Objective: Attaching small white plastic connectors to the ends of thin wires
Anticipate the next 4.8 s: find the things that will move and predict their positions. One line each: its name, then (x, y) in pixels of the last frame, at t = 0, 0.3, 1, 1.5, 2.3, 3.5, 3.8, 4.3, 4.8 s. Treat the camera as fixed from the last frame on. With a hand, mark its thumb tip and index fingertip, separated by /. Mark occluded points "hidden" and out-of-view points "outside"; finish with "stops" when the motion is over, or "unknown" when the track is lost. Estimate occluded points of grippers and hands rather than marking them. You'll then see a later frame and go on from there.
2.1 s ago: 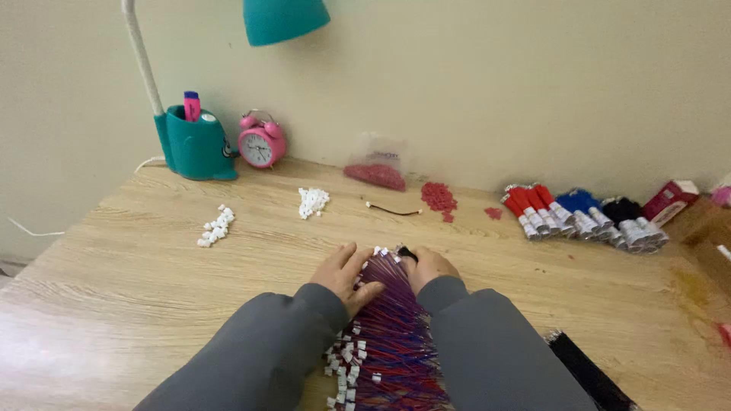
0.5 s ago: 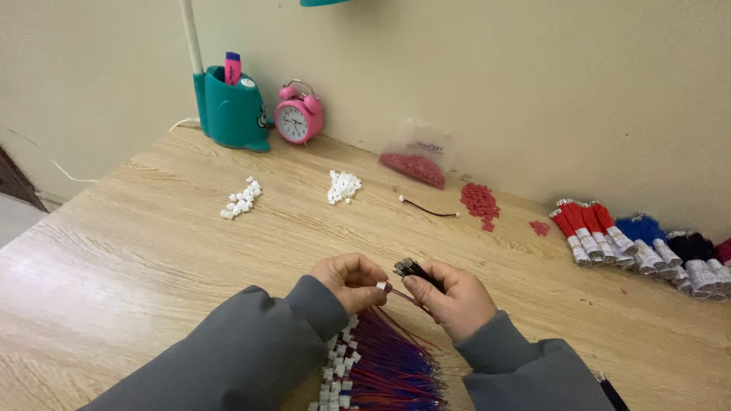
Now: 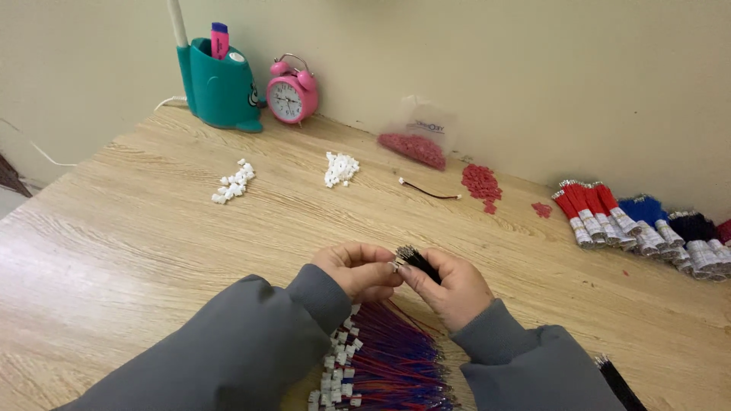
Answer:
bundle of black wires: (419, 264) (423, 258) (424, 262) (424, 261) (430, 249) (415, 266) (426, 255) (419, 265) (415, 264)
left hand: (390, 267)/(389, 259) (389, 267)/(387, 257) (383, 265)/(386, 250) (384, 266)/(387, 254) (384, 256)/(385, 240) (373, 293)/(373, 289) (379, 279)/(385, 268) (390, 265)/(391, 263) (390, 265)/(393, 258)
right hand: (403, 270)/(400, 268) (401, 261)/(407, 267) (404, 269)/(407, 264) (404, 269)/(409, 265) (419, 249)/(418, 258) (403, 264)/(403, 266) (414, 257)/(411, 263) (402, 272)/(401, 271) (402, 271)/(394, 266)

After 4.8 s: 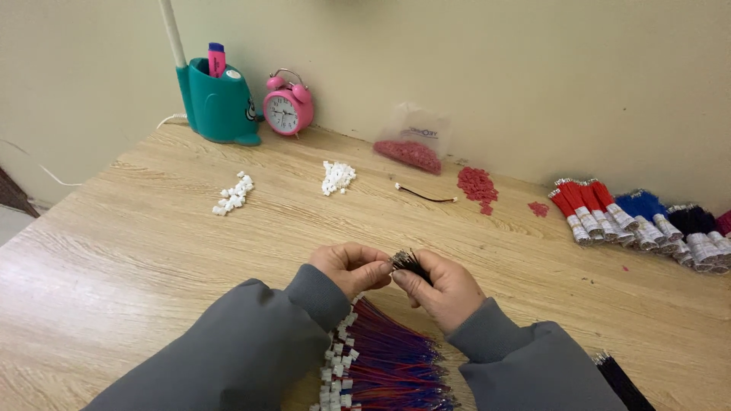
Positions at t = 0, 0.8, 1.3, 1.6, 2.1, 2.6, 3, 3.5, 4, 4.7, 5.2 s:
bundle of black wires: (411, 266) (415, 262) (415, 265) (415, 265) (415, 266) (411, 269) (455, 236) (409, 256) (408, 260) (408, 269) (414, 263)
left hand: (387, 268)/(390, 261) (377, 264)/(385, 256) (375, 263)/(385, 258) (376, 263)/(385, 257) (375, 261)/(385, 257) (379, 265)/(387, 258) (374, 259)/(376, 253) (371, 299)/(373, 295) (364, 297)/(362, 289) (381, 282)/(380, 270) (380, 269)/(384, 266)
right hand: (398, 274)/(390, 269) (405, 266)/(403, 262) (402, 269)/(406, 268) (403, 268)/(407, 273) (401, 268)/(407, 272) (398, 270)/(399, 270) (440, 233)/(436, 242) (403, 260)/(405, 268) (398, 267)/(399, 273) (395, 275)/(390, 273) (395, 271)/(392, 264)

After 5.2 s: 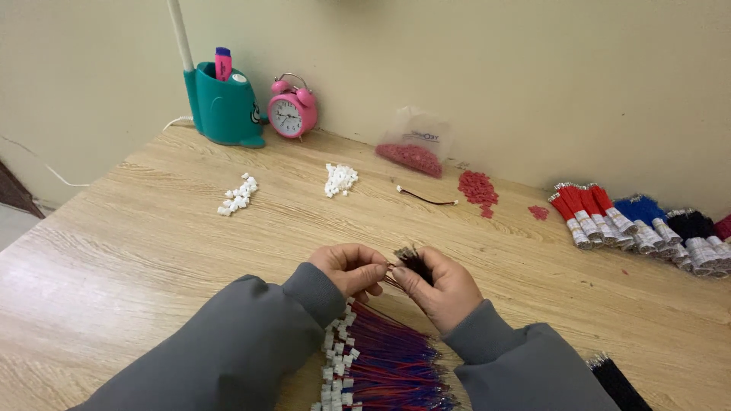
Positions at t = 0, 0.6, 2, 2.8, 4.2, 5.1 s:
bundle of black wires: (415, 264) (420, 263) (416, 264) (390, 303) (402, 269) (415, 268)
white connector with thin wires: hidden hidden hidden (368, 311) (389, 280) (387, 272)
left hand: (381, 270)/(385, 266) (371, 267)/(382, 256) (362, 277)/(365, 262) (358, 301)/(366, 294) (381, 274)/(383, 271) (373, 263)/(381, 262)
right hand: (397, 271)/(394, 265) (402, 267)/(400, 259) (403, 268)/(409, 277) (377, 317)/(381, 302) (395, 278)/(390, 276) (397, 273)/(399, 275)

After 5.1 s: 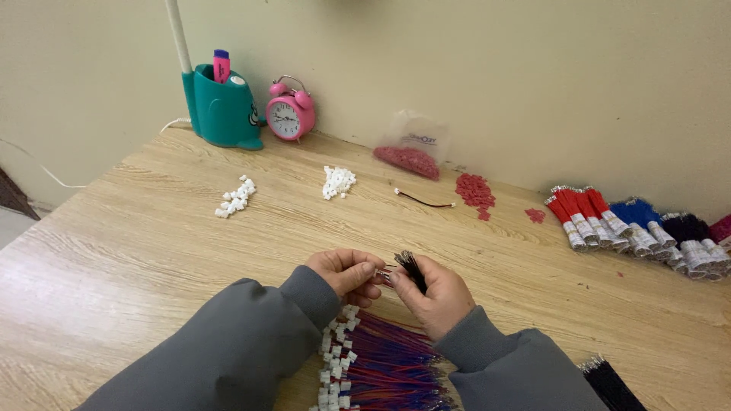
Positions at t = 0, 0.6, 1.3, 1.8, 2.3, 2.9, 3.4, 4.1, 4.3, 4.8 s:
bundle of black wires: (412, 271) (410, 271) (419, 256) (395, 306) (401, 298) (401, 272) (395, 275) (414, 269) stops
white connector with thin wires: hidden hidden hidden hidden (378, 304) (385, 282) (385, 286) (385, 274) stops
left hand: (371, 266)/(379, 265) (369, 267)/(381, 263) (376, 265)/(379, 261) (369, 266)/(372, 261) (374, 310)/(379, 290) (373, 279)/(380, 266) (376, 276)/(381, 273) (368, 270)/(379, 259) stops
right hand: (394, 276)/(396, 278) (394, 280)/(394, 266) (409, 260)/(407, 264) (381, 322)/(390, 312) (391, 311)/(392, 303) (395, 281)/(389, 278) (390, 288)/(380, 275) (395, 277)/(396, 277) (395, 277)/(398, 279) (397, 279)/(401, 281)

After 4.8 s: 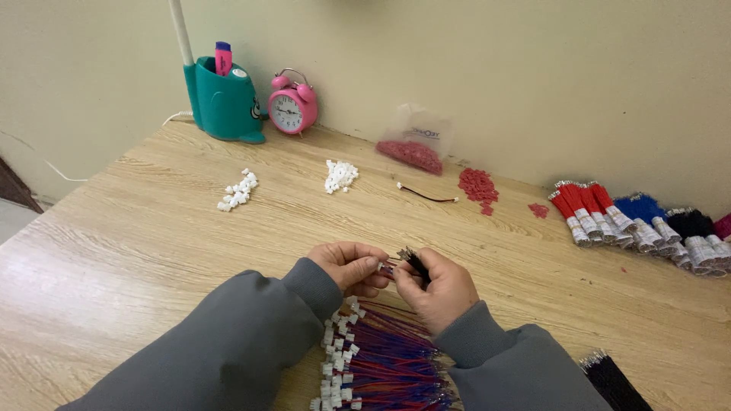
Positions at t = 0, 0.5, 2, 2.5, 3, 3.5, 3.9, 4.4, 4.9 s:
bundle of black wires: (416, 265) (413, 266) (412, 261) (393, 298) (408, 274) (406, 270) (408, 262) (420, 264) (420, 264)
left hand: (375, 263)/(384, 257) (373, 264)/(382, 251) (385, 259)/(388, 257) (370, 259)/(371, 241) (376, 269)/(380, 262) (384, 274)/(388, 263) (382, 267)/(383, 263) (378, 265)/(386, 257) (378, 266)/(385, 257)
right hand: (400, 273)/(403, 275) (395, 272)/(392, 265) (397, 263)/(400, 272) (385, 308)/(392, 302) (396, 288)/(396, 270) (394, 277)/(388, 271) (392, 261)/(400, 284) (401, 274)/(404, 273) (399, 273)/(402, 269)

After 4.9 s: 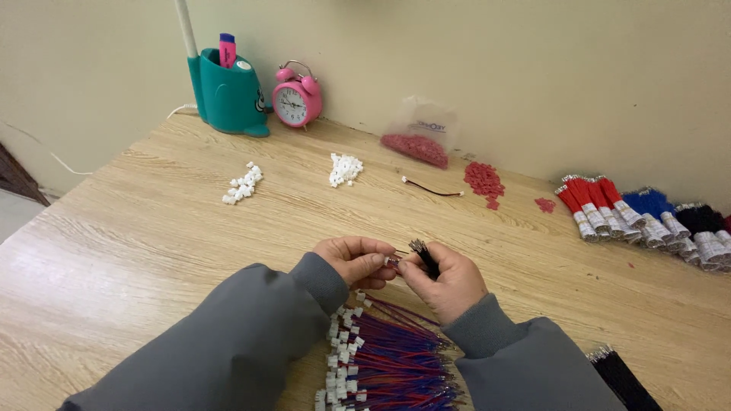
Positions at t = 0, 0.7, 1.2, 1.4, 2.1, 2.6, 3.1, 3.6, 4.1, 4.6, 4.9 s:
bundle of black wires: (425, 258) (420, 260) (419, 260) (418, 256) (402, 285) (407, 286) (415, 267) (412, 265) (424, 256) stops
white connector with thin wires: hidden hidden hidden hidden hidden (385, 278) (392, 270) stops
right hand: (404, 266)/(407, 262) (399, 267)/(403, 265) (400, 263)/(403, 262) (400, 258)/(403, 261) (394, 297)/(402, 291) (400, 299)/(400, 282) (403, 274)/(411, 274) (403, 270)/(401, 280) (406, 262)/(407, 265) stops

